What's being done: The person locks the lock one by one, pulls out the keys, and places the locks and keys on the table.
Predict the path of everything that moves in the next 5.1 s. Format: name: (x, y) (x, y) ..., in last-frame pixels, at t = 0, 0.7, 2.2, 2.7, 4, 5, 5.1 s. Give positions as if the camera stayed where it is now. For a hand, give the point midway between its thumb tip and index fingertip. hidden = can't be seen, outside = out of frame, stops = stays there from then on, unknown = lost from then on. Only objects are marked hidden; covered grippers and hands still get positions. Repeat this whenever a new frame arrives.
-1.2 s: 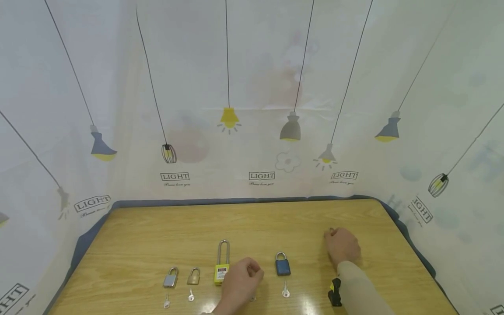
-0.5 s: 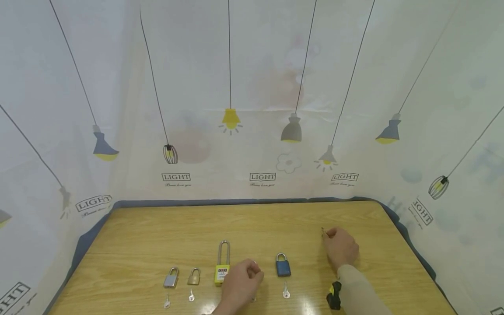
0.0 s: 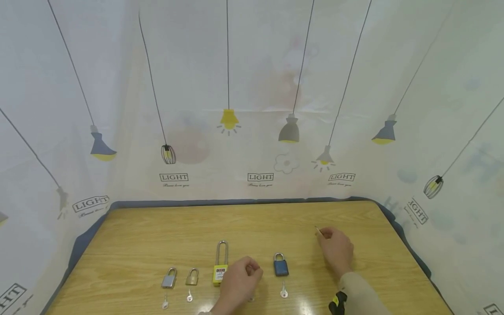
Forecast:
small brass padlock: (318, 233) (292, 244) (274, 259) (273, 260) (273, 266) (275, 260) (274, 260)
left hand: (261, 265) (269, 246) (273, 246) (273, 249) (273, 255) (276, 267) (277, 267)
right hand: (316, 228) (293, 243) (272, 259) (271, 260) (271, 261) (272, 255) (272, 256)

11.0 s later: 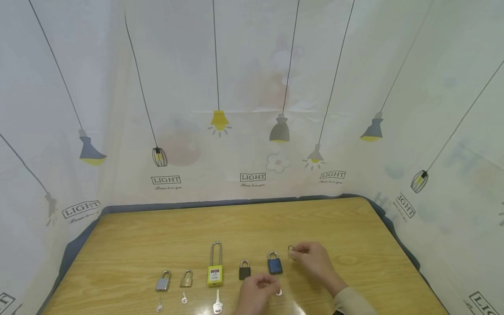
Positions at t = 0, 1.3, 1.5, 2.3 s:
small brass padlock: (291, 253) (299, 259) stops
small padlock key: hidden (284, 282) (285, 279) (306, 275)
left hand: (279, 277) (284, 280) (286, 278) (304, 274)
right hand: (290, 248) (298, 254) (300, 255) (315, 244)

